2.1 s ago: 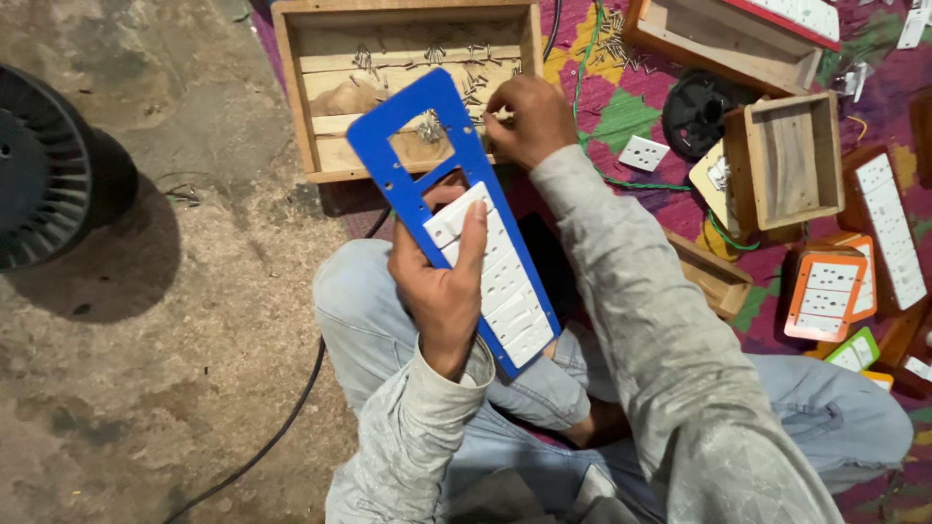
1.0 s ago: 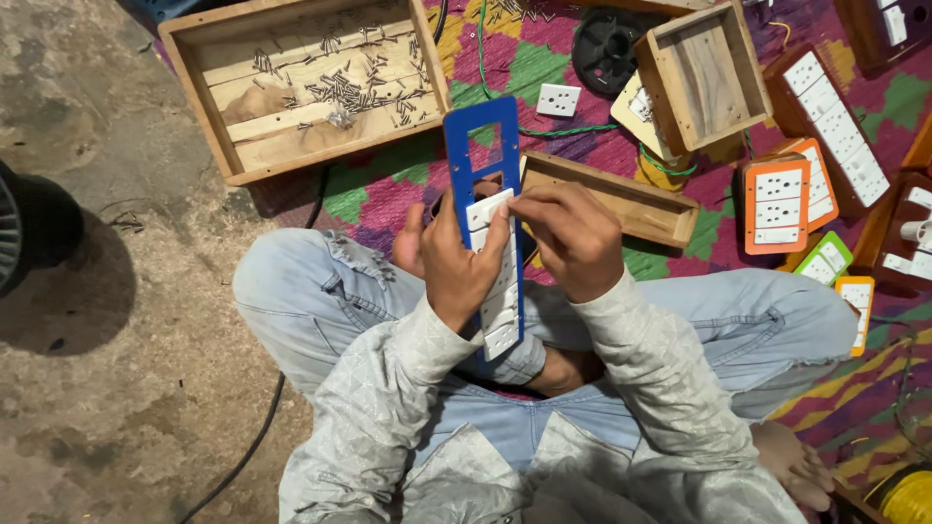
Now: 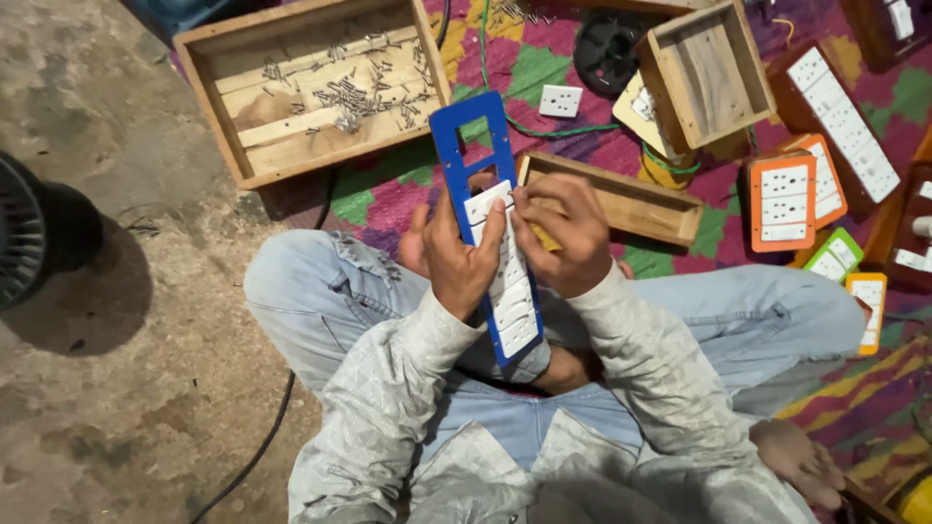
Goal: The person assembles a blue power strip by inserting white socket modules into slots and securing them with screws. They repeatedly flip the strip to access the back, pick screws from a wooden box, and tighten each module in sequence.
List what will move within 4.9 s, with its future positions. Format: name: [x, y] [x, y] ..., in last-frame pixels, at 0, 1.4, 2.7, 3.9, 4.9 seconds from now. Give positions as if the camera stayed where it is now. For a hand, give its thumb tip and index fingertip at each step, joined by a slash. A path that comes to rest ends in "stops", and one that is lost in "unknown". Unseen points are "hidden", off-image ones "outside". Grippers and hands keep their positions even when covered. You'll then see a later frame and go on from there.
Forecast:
blue power strip panel: [491, 230] [491, 224] [503, 230] [484, 258] [456, 224]
left hand: [497, 206]/[482, 180] [505, 208]/[488, 183] [511, 217]/[501, 190] [497, 207]/[488, 187] [456, 189]/[442, 164]
right hand: [514, 225]/[516, 208] [526, 213]/[527, 194] [544, 207]/[537, 200] [551, 200]/[552, 201] [513, 22]/[522, 14]

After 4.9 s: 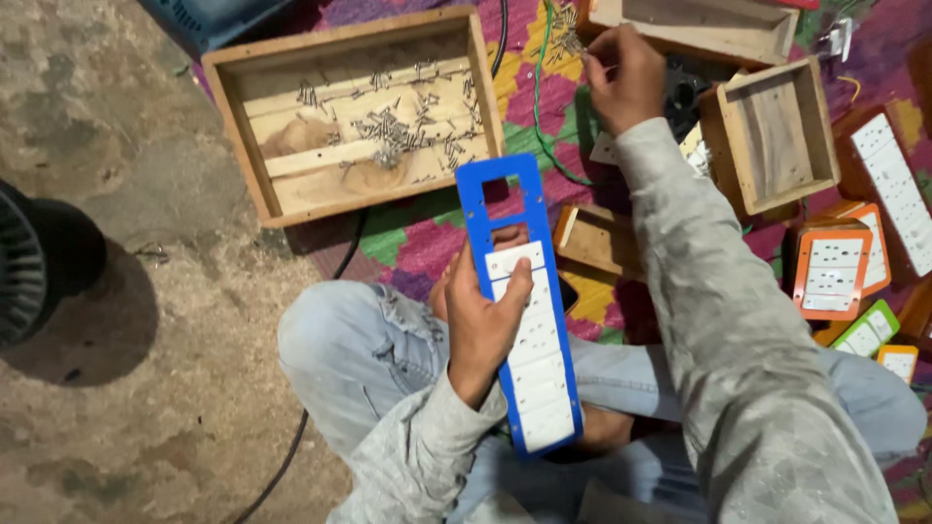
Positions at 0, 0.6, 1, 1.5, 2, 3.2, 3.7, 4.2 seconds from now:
blue power strip panel: [521, 298] [551, 301] [560, 301] [564, 296] [560, 296] [583, 289] [507, 307] [426, 266]
small metal screw: [581, 52] [582, 269] [586, 269] [588, 264] [584, 272] hidden hidden hidden
left hand: [524, 259]/[510, 230] [567, 286]/[556, 245] [576, 287]/[561, 248] [577, 288]/[550, 242] [575, 282]/[551, 246] [631, 334]/[610, 253] [511, 256]/[475, 195] [388, 245]/[391, 197]
right hand: [581, 56]/[592, 50] [602, 278]/[598, 265] [597, 282]/[599, 270] [599, 280]/[594, 267] [594, 280]/[595, 267] [623, 256]/[620, 249] [650, 189]/[630, 182] [537, 87]/[536, 79]

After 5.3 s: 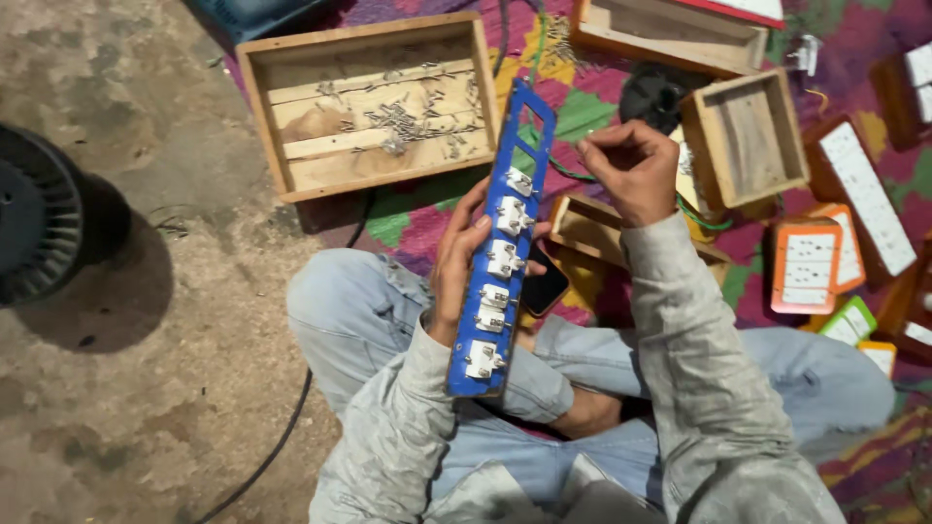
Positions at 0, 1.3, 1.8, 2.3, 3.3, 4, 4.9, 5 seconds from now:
blue power strip panel: [502, 247] [563, 263] [582, 271] [565, 274] stops
left hand: [483, 219]/[494, 174] [572, 258]/[568, 203] [591, 264]/[592, 214] [538, 247]/[580, 207] [535, 246]/[584, 209] [540, 249]/[584, 213] [520, 243]/[582, 216] [532, 247]/[584, 217]
right hand: [583, 145]/[594, 143] [592, 210]/[598, 198] [647, 188]/[630, 193] [679, 231]/[622, 201] [660, 245]/[607, 209] [668, 248]/[621, 199] [666, 257]/[599, 214] [666, 259]/[602, 213]

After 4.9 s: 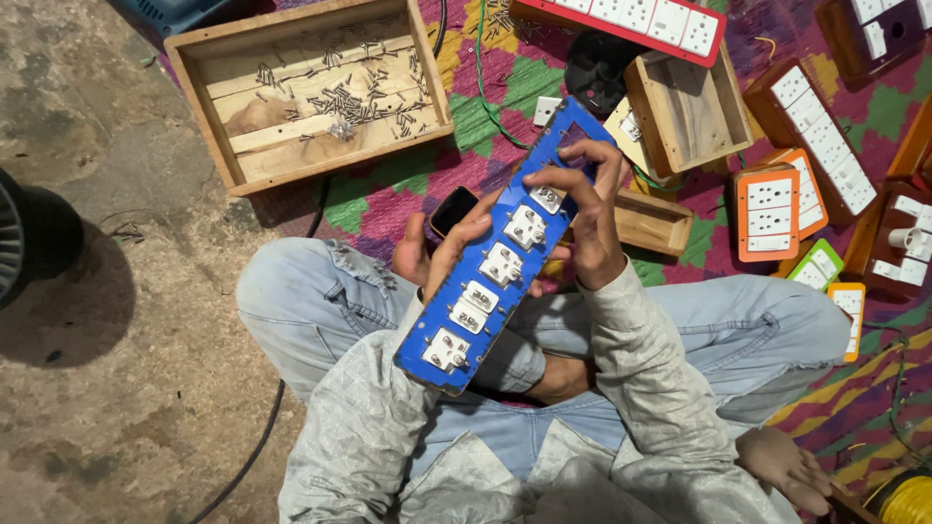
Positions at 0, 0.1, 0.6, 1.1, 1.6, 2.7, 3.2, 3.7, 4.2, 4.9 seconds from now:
blue power strip panel: [508, 247] [509, 248] [509, 248] [507, 248] [508, 247] [497, 241] [491, 245] [494, 251] [513, 287] [517, 287]
white square socket module: [548, 111] [548, 111] [548, 111] [548, 111] [548, 111] [548, 111] [548, 111] [548, 111] [540, 117] [578, 111]
left hand: [458, 216]/[522, 185] [470, 219]/[525, 185] [471, 217]/[523, 185] [464, 219]/[520, 184] [476, 219]/[526, 183] [493, 222]/[465, 198] [423, 204]/[485, 200] [474, 218]/[492, 200] [525, 252]/[519, 240] [525, 252]/[517, 248]
right hand: [595, 214]/[536, 181] [595, 215]/[539, 179] [601, 212]/[537, 179] [592, 216]/[533, 180] [587, 218]/[543, 174] [531, 231]/[525, 224] [525, 232]/[518, 221] [535, 221]/[538, 209] [559, 127]/[554, 102] [589, 114]/[588, 96]

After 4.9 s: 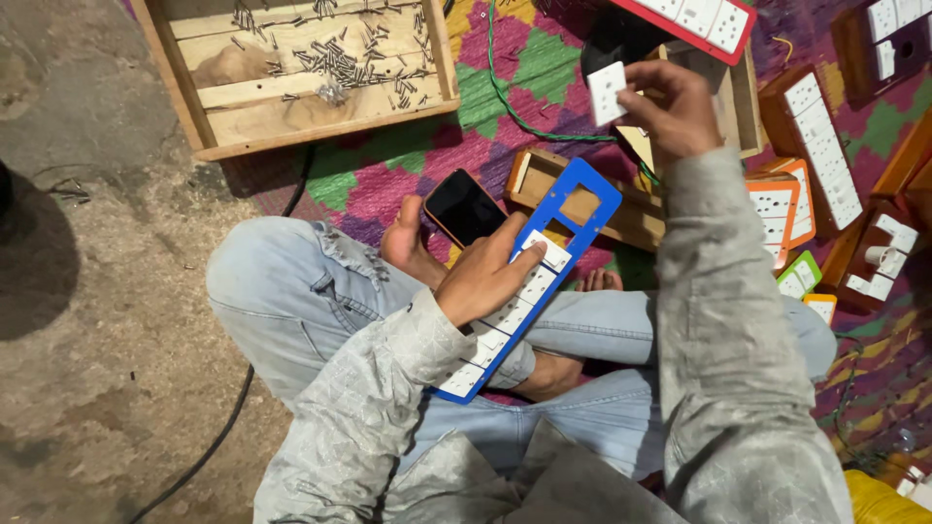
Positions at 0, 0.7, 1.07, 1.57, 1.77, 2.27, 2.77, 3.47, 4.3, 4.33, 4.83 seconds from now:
blue power strip panel: [527, 282] [519, 283] [520, 279] [554, 228] [557, 232] [562, 240] [543, 299] [488, 296] [481, 324] stops
white square socket module: [609, 93] [573, 200] [576, 197] [573, 193] [578, 192] [589, 189] [596, 222] [617, 272] [587, 281] stops
small white switch module: hidden hidden hidden hidden hidden outside [506, 149] stops
left hand: [542, 246]/[529, 240] [537, 241]/[529, 228] [542, 238]/[525, 222] [550, 231]/[521, 199] [546, 223]/[518, 198] [567, 243]/[542, 217] [568, 262]/[551, 246] [586, 338]/[568, 240] [551, 295]/[555, 251] stops
right hand: [618, 97]/[619, 76] [588, 196]/[612, 174] [573, 45]/[584, 30] outside unknown

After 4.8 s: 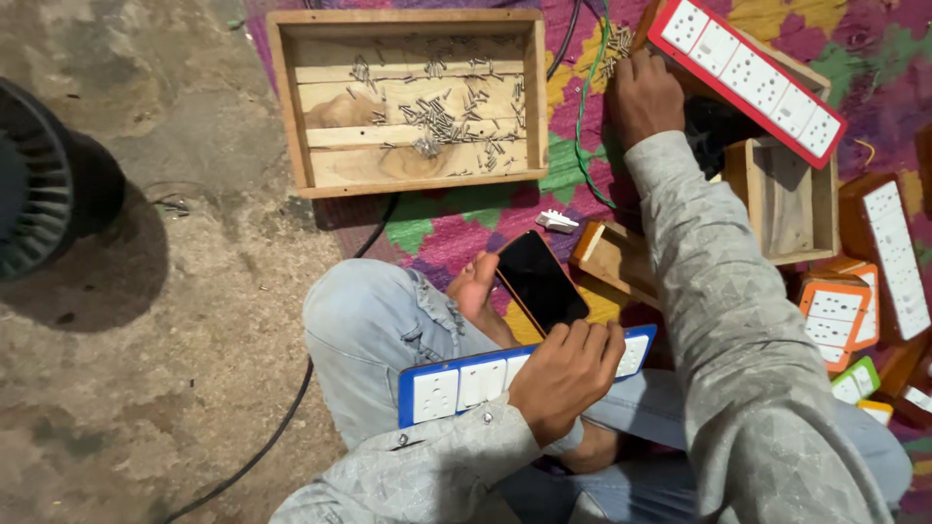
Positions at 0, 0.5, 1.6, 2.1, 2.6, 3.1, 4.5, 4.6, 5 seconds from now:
blue power strip panel: [524, 376] [524, 374] [547, 378] [549, 376] [551, 376] [559, 379] [373, 253] [360, 249] [348, 259]
white square socket module: [632, 355] [645, 348] [674, 369] [675, 367] [678, 369] [686, 375] [286, 165] [264, 169] [264, 182]
left hand: [591, 366]/[606, 320] [599, 365]/[621, 316] [607, 384]/[667, 341] [609, 384]/[668, 343] [609, 388]/[673, 344] [622, 383]/[684, 356] [284, 263]/[347, 164] [281, 268]/[336, 168] [270, 268]/[359, 189]

